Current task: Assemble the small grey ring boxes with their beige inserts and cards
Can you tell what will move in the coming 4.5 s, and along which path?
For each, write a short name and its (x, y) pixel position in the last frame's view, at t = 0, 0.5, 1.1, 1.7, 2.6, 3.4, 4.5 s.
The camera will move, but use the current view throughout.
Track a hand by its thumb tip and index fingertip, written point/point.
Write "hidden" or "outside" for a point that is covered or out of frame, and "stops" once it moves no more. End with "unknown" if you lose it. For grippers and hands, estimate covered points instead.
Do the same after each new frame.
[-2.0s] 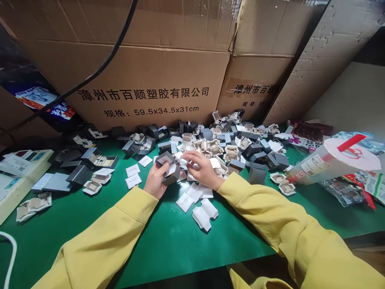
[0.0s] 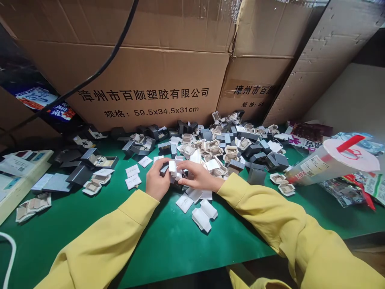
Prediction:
right hand: (180, 183)/(176, 172) (178, 186)/(175, 175) (183, 176)/(176, 168) (180, 176)/(178, 172) (179, 180)/(177, 176) (179, 180)/(176, 175) (182, 174)/(177, 172)

